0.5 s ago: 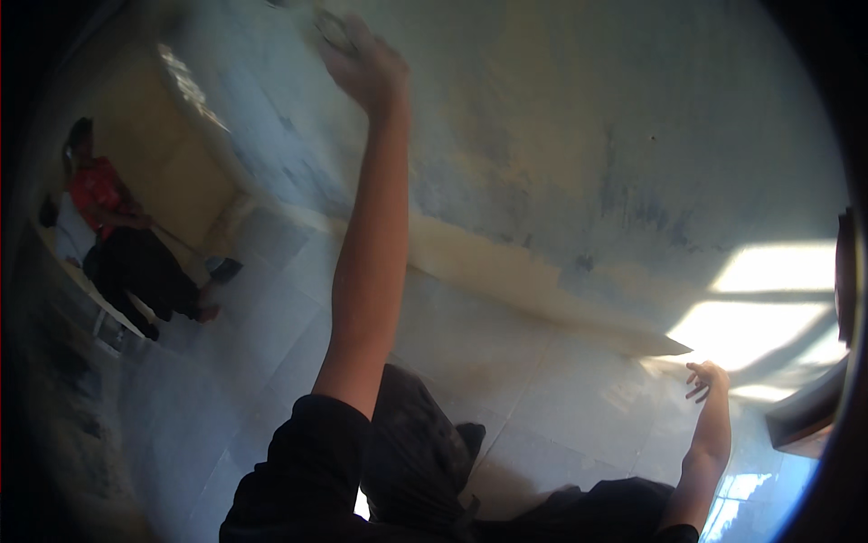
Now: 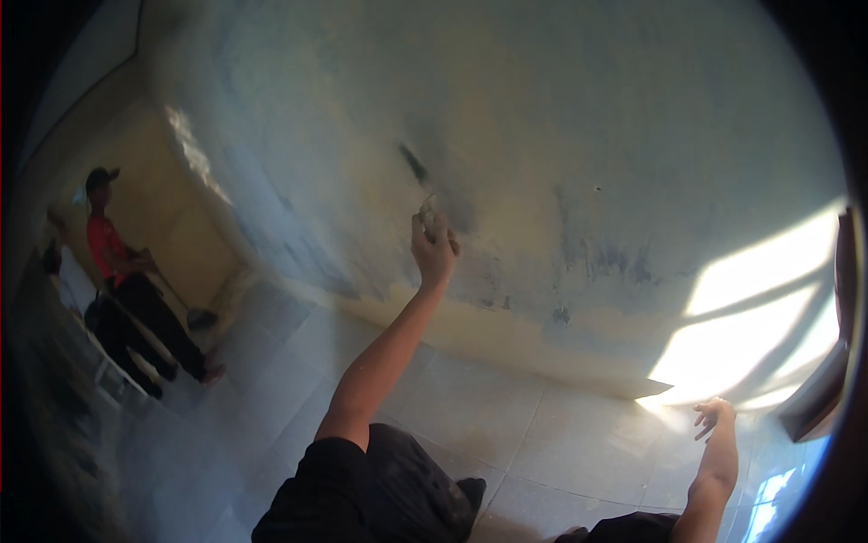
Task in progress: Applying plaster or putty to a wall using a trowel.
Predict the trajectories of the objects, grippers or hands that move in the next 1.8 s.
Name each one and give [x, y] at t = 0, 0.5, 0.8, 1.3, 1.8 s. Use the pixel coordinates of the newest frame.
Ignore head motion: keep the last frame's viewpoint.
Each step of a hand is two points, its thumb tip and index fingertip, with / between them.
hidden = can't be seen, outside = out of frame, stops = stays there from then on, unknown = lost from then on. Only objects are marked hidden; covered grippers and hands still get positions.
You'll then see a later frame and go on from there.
pointed trowel with plaster-coated handle: [426, 197] [384, 81] [487, 158] [520, 178] [560, 231]
left hand: [440, 213]/[439, 218] [386, 104]/[399, 102] [467, 172]/[466, 174] [528, 199]/[523, 195] [556, 216]/[554, 210]
right hand: [699, 378]/[701, 396] [681, 407]/[682, 424] [682, 411]/[685, 425] [589, 291]/[567, 323] [561, 264]/[538, 275]

